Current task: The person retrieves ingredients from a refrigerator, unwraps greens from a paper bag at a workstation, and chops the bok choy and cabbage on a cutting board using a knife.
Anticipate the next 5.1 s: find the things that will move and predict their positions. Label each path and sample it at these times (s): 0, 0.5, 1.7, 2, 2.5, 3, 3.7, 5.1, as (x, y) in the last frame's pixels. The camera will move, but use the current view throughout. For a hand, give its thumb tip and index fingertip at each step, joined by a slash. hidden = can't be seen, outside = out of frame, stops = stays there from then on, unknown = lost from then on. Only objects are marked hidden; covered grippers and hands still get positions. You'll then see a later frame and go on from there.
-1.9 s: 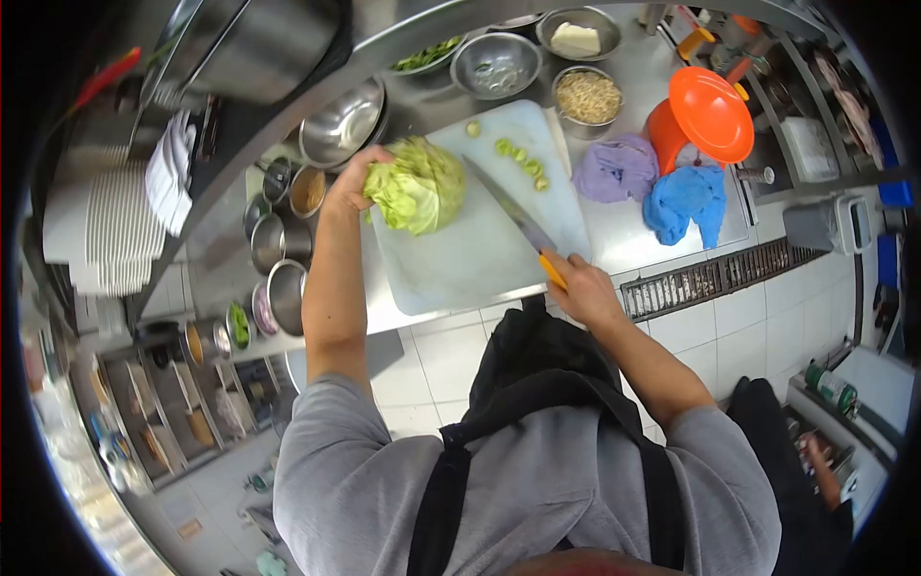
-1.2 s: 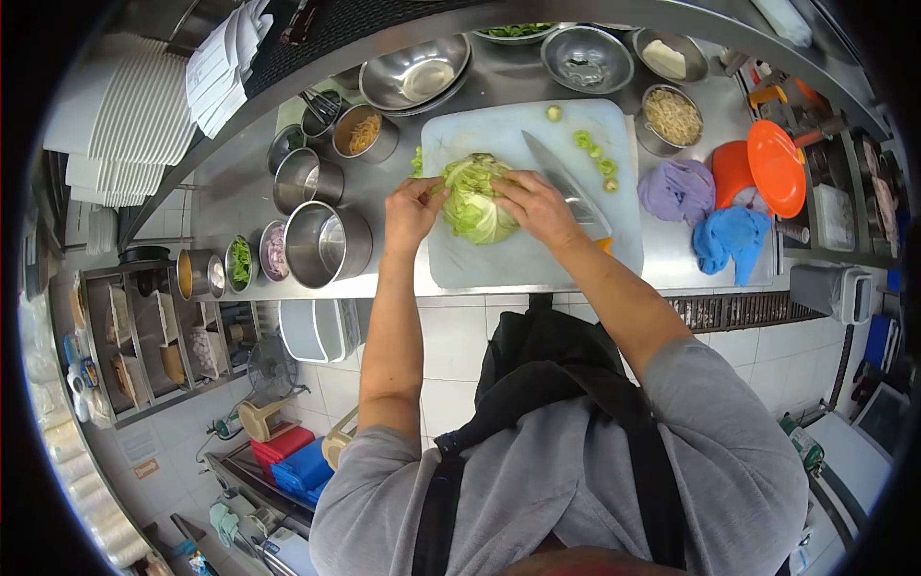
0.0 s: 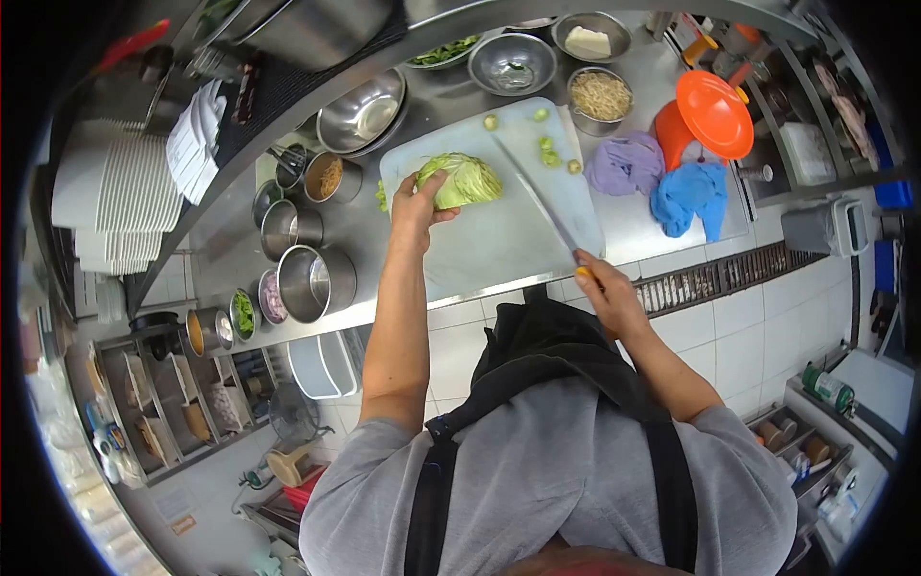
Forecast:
knife with orange handle: (557, 228) (526, 218) (538, 223) (520, 219) (511, 226) (501, 223) (518, 220) (516, 221)
cabbage: (458, 180) (459, 168) (455, 187) (462, 190) (468, 218) (463, 218) (483, 228) (455, 203)
left hand: (440, 171)/(428, 176) (445, 156)/(433, 165) (430, 185)/(420, 168) (445, 188)/(434, 167) (436, 218)/(435, 209) (451, 225)/(437, 220) (468, 232)/(442, 215) (438, 189)/(429, 182)
right hand: (581, 277)/(581, 253) (565, 273)/(561, 246) (552, 234)/(547, 231) (531, 223)/(527, 217) (528, 235)/(524, 248) (511, 232)/(511, 233) (528, 220)/(533, 238) (537, 235)/(539, 257)

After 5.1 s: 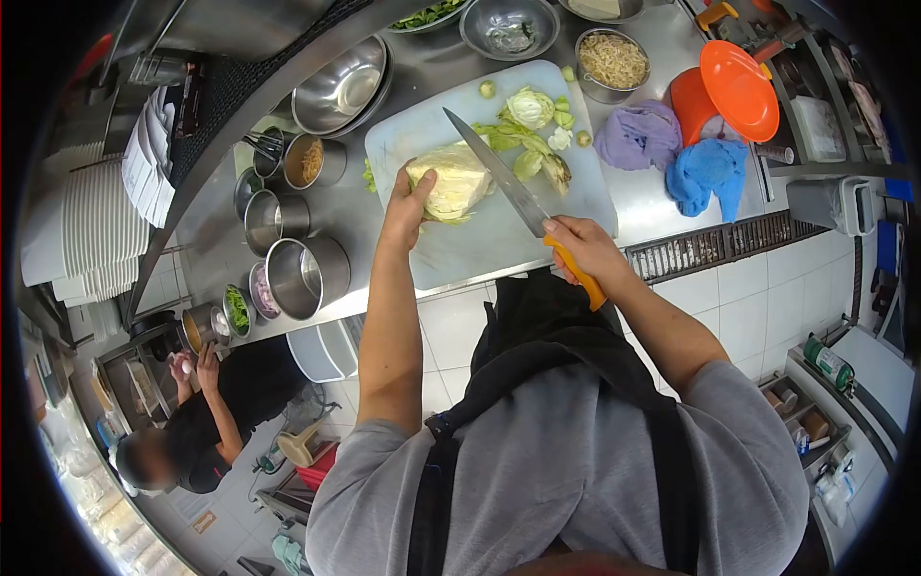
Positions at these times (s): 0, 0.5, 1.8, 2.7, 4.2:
knife with orange handle: (521, 202) (513, 192) (510, 183) (501, 187) (571, 224)
cabbage: (450, 183) (449, 179) (469, 188) (485, 191) (405, 183)
left hand: (431, 169)/(421, 160) (430, 168)/(425, 165) (457, 174)/(435, 160) (467, 181)/(450, 172) (545, 160)/(531, 136)
right hand: (548, 223)/(548, 245) (545, 217)/(551, 239) (529, 198)/(529, 218) (529, 221)/(527, 206) (575, 265)/(577, 229)

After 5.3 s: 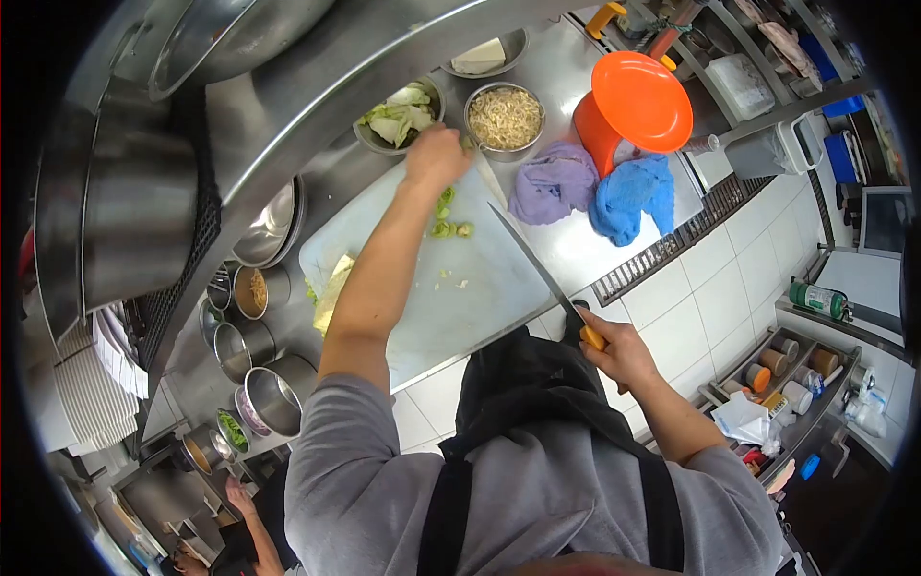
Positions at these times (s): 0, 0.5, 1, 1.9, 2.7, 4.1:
knife with orange handle: (551, 282) (514, 279) (454, 208) (500, 273) (503, 272) (436, 290)
cabbage: (332, 294) (332, 294) (332, 294) (366, 309) (420, 316) (408, 320)
bok choy stem ends: (448, 219) (456, 223) (379, 110) hidden hidden hidden
left hand: (466, 142)/(453, 136) (459, 218)/(449, 200) (395, 96)/(383, 89) (361, 309)/(336, 298) (417, 327)/(396, 312) (417, 327)/(394, 310)
right hand: (585, 348)/(578, 307) (536, 325)/(532, 291) (470, 248)/(466, 213) (531, 307)/(523, 278) (531, 292)/(531, 296) (473, 308)/(480, 302)

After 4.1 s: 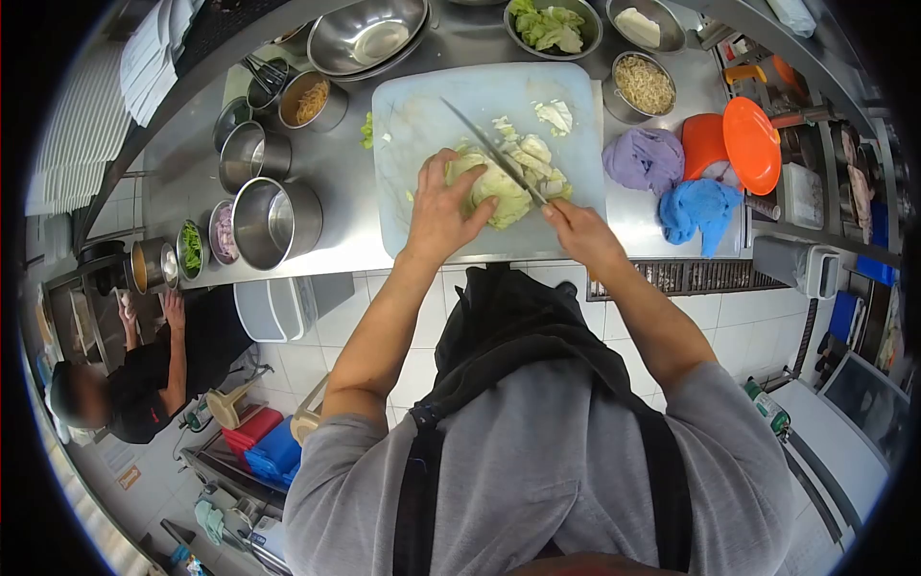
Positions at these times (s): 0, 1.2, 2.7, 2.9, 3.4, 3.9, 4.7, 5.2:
knife with orange handle: (520, 179) (520, 218) (490, 231) (484, 218) (547, 194) (535, 206) (502, 185) (532, 156)
cabbage: (497, 184) (485, 188) (460, 194) (467, 189) (494, 185) (497, 176) (502, 162) (509, 158)
left hand: (490, 200)/(481, 171) (479, 207)/(466, 185) (459, 227)/(447, 212) (469, 223)/(458, 211) (457, 207)/(463, 142) (492, 209)/(465, 156) (475, 201)/(463, 160) (480, 186)/(480, 138)
right hand: (550, 212)/(552, 213) (559, 260)/(564, 256) (537, 266)/(549, 260) (522, 250)/(535, 246) (569, 245)/(568, 246) (563, 265)/(566, 259) (535, 223)/(538, 223) (560, 189)/(567, 195)

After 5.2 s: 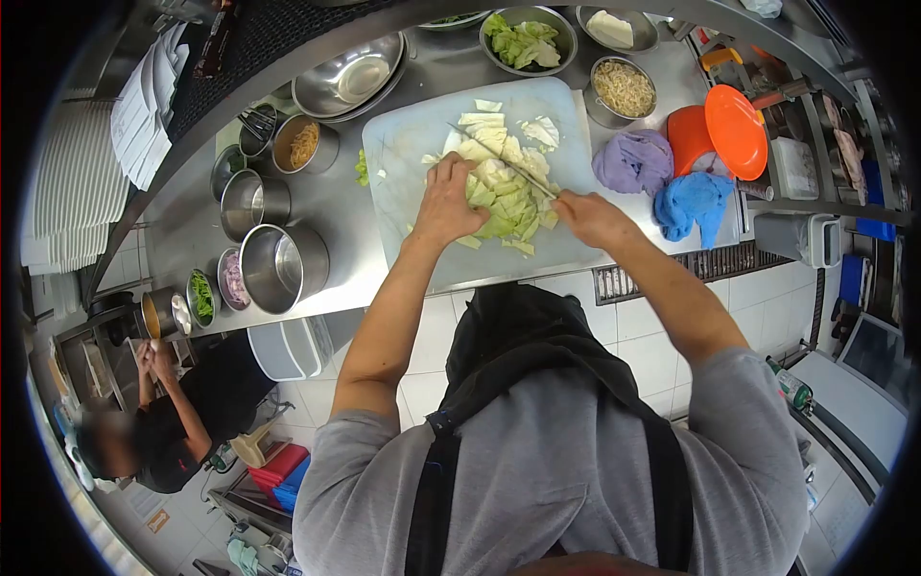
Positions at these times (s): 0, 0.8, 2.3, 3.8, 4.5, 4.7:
knife with orange handle: (524, 176) (569, 272) (541, 102) (527, 254) (568, 165) (555, 164)
cabbage: (502, 184) (515, 185) (491, 8) (464, 27) stops
left hand: (478, 211)/(471, 164) (525, 225)/(514, 180) (463, 15)/(461, 1) (501, 170)/(494, 151) (449, 14)/(443, 1) (440, 74)/(441, 63)
right hand: (555, 205)/(563, 210) (574, 310)/(573, 292) (546, 147)/(543, 127) (541, 296)/(535, 255) (581, 220)/(577, 179) (576, 221)/(567, 184)

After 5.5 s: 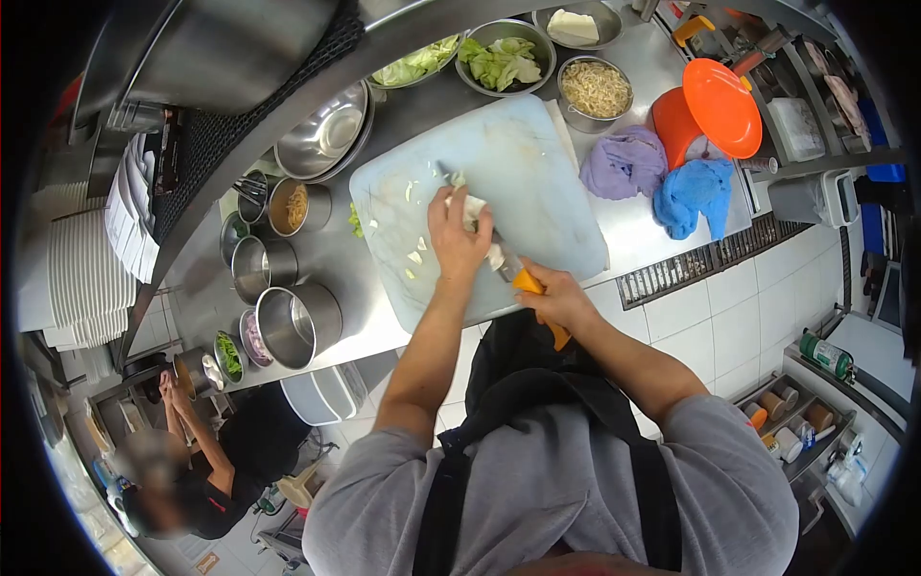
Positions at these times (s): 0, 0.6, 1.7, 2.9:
knife with orange handle: (505, 262) (445, 81) (554, 258) (565, 225)
left hand: (483, 208)/(471, 188) (404, 24)/(397, 16) (351, 238)/(348, 231) (506, 26)/(507, 15)
right hand: (520, 299)/(520, 262) (454, 111)/(445, 95) (585, 311)/(576, 275) (591, 288)/(581, 250)

